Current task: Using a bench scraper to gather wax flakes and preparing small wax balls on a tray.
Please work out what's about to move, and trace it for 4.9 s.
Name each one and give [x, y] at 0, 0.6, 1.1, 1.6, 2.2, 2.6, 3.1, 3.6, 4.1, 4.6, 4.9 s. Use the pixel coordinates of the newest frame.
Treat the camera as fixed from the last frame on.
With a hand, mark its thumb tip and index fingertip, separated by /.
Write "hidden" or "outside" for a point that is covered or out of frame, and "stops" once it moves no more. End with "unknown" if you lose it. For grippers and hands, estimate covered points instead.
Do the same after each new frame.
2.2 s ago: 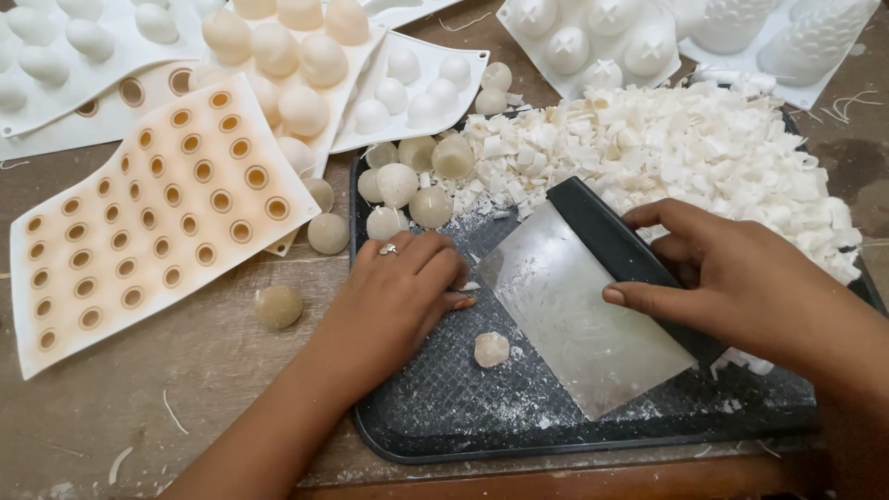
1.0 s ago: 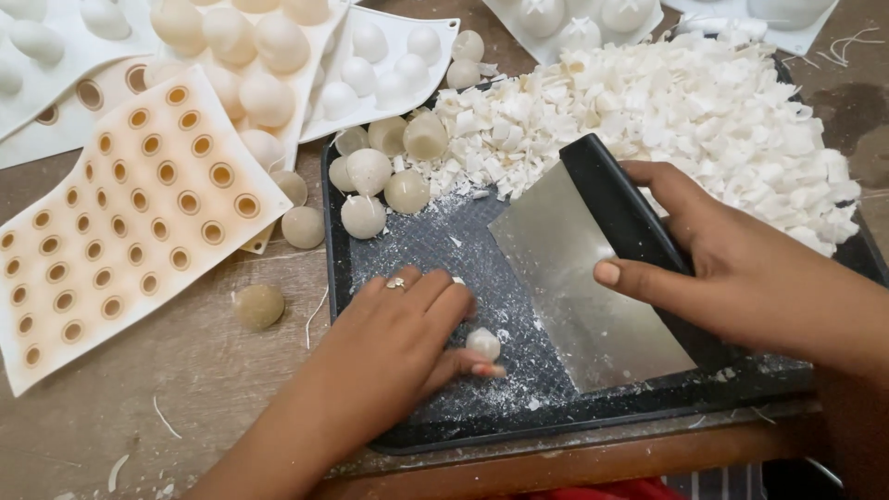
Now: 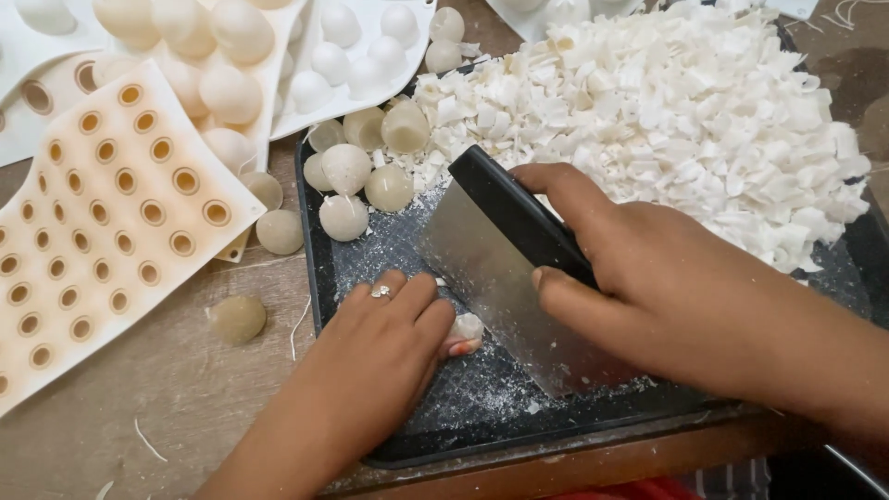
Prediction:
steel bench scraper with black handle: [535, 275] [536, 274] [538, 270] [527, 276] [555, 274] [541, 275] [522, 270] [535, 266] [541, 252] [528, 253] [529, 251]
right hand: [530, 290]/[523, 182] [536, 285]/[533, 181] [526, 274]/[525, 175] [528, 276]/[523, 184] [570, 281]/[555, 176] [541, 289]/[539, 180] [526, 279]/[526, 176] [549, 262]/[543, 174] [551, 261]/[555, 142] [541, 269]/[544, 153] [532, 268]/[542, 148]

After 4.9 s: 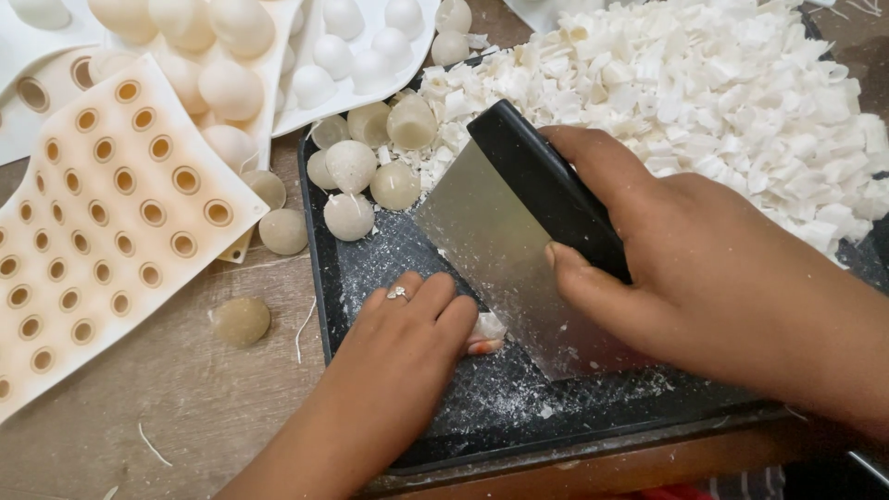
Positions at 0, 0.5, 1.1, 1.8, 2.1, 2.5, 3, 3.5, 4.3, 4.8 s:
steel bench scraper with black handle: [542, 247] [517, 248] [519, 250] [619, 185] [545, 238] [538, 246] [522, 254] [521, 253] [532, 257] [533, 256]
right hand: [545, 266]/[555, 141] [521, 259]/[528, 148] [516, 248]/[513, 145] [616, 193]/[628, 62] [549, 257]/[551, 126] [541, 267]/[542, 141] [526, 266]/[530, 155] [536, 253]/[537, 164] [546, 282]/[546, 159] [546, 279]/[548, 159]

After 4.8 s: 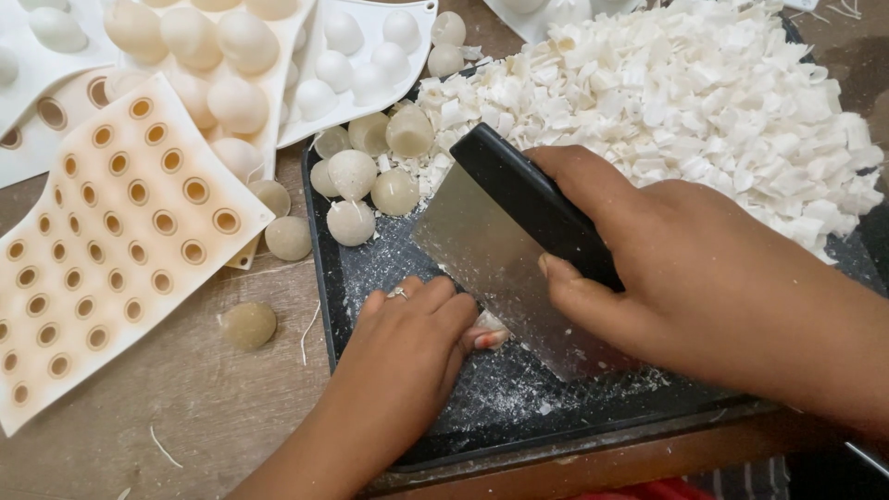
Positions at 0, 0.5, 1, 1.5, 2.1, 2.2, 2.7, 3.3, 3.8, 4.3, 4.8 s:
steel bench scraper with black handle: [528, 257] [529, 254] [519, 260] [505, 259] [487, 252] [484, 252] [460, 252] [651, 183] [794, 84] [685, 106] [562, 233]
left hand: [483, 334]/[466, 337] [480, 334]/[467, 336] [482, 334]/[468, 334] [474, 335]/[469, 336] [486, 339]/[474, 338] [484, 336]/[475, 336] [479, 334]/[479, 331] [482, 332]/[471, 339] [485, 334]/[464, 337] [503, 333]/[466, 327] [506, 334]/[471, 324]
right hand: [541, 279]/[540, 163] [544, 285]/[542, 165] [540, 294]/[532, 174] [525, 282]/[518, 173] [507, 286]/[496, 173] [499, 283]/[492, 175] [488, 278]/[484, 205] [652, 180]/[658, 85] [821, 66]/outside [714, 95]/[723, 3] [557, 236]/[556, 133]

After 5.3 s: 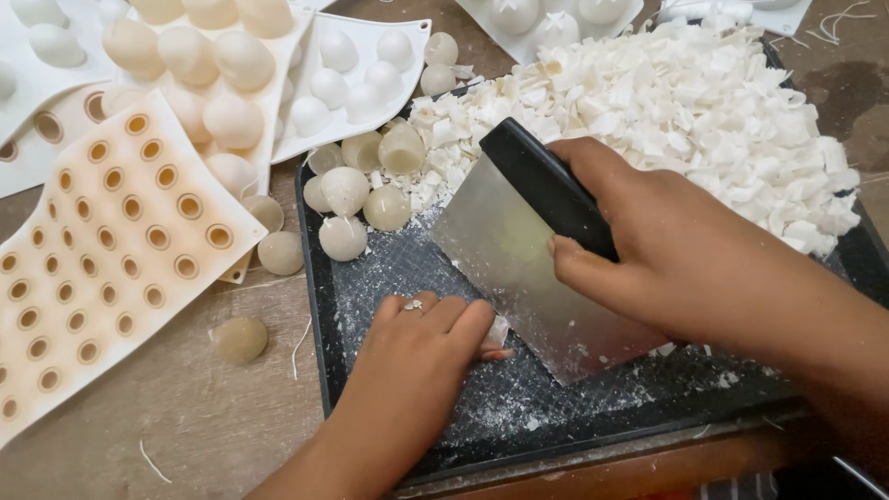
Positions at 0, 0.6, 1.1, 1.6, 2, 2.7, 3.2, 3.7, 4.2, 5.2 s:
steel bench scraper with black handle: [549, 257] [499, 258] [533, 241] [530, 246] [517, 249] [514, 251] [532, 252] [547, 252] [546, 251] [535, 256]
right hand: [541, 253]/[548, 158] [512, 272]/[505, 180] [545, 243]/[542, 138] [540, 244]/[539, 141] [531, 253]/[534, 148] [517, 250]/[514, 159] [543, 248]/[548, 147] [542, 245]/[549, 150] [544, 245]/[549, 150] [536, 242]/[523, 160]

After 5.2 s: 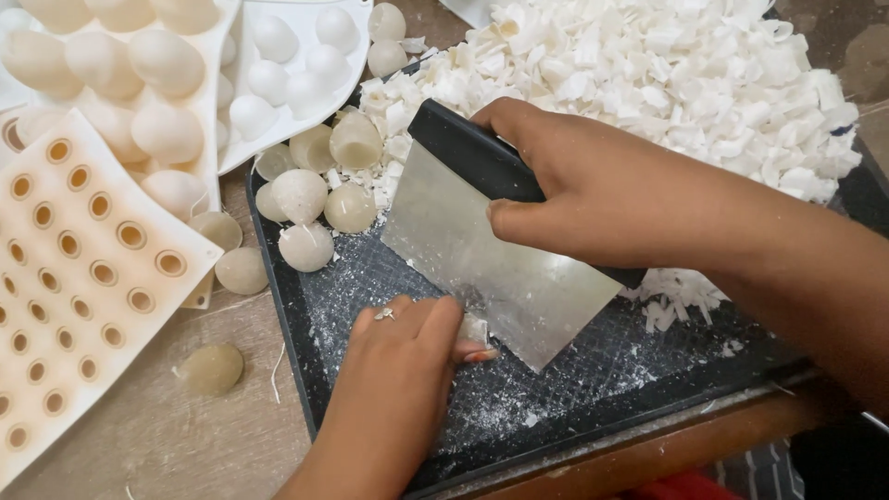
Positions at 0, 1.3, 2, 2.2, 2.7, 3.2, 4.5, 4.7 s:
steel bench scraper with black handle: [500, 236] [588, 146] [655, 65] [621, 76] [503, 187] [478, 225] [487, 227] [493, 225]
small off-white trimmed wax ball: [472, 332] [464, 328] [470, 313] [470, 313] [470, 313] [476, 314] stops
left hand: [480, 345]/[448, 346] [468, 342]/[438, 340] [473, 350]/[425, 329] [485, 341]/[427, 330] [486, 342]/[436, 325] [486, 332]/[455, 325] [485, 337]/[459, 332] [487, 338]/[459, 332]
right hand: [496, 222]/[477, 140] [601, 133]/[598, 47] [668, 25]/[674, 40] [633, 53]/[659, 50] [509, 191]/[487, 80] [481, 228]/[461, 128] [493, 228]/[472, 133] [497, 224]/[478, 125]

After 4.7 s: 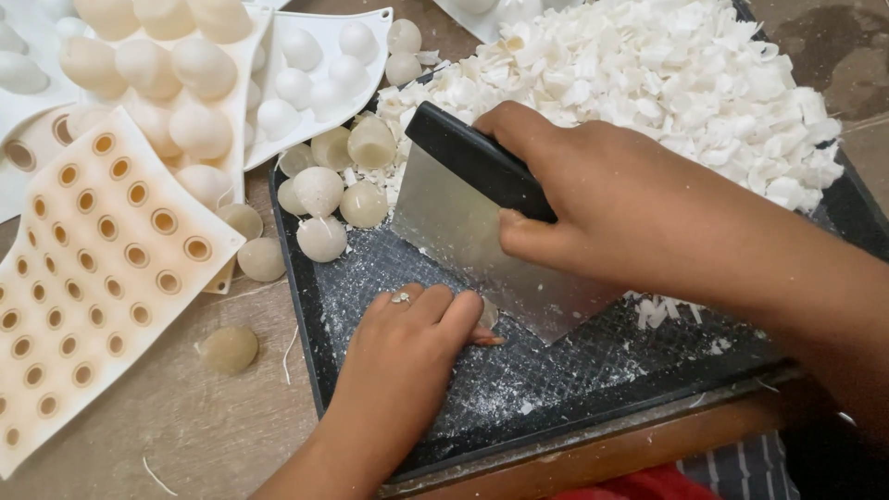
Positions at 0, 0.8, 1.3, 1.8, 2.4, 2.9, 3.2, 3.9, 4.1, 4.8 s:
steel bench scraper with black handle: [500, 226] [501, 227] [493, 228] [482, 236] [529, 195] [502, 222] [486, 234] [509, 222] [503, 223] [481, 230]
right hand: [504, 226]/[489, 128] [507, 228]/[493, 126] [501, 231]/[487, 131] [480, 235]/[458, 144] [532, 198]/[523, 113] [503, 218]/[498, 124] [493, 228]/[480, 140] [508, 216]/[514, 133] [508, 219]/[508, 130] [496, 230]/[499, 157]

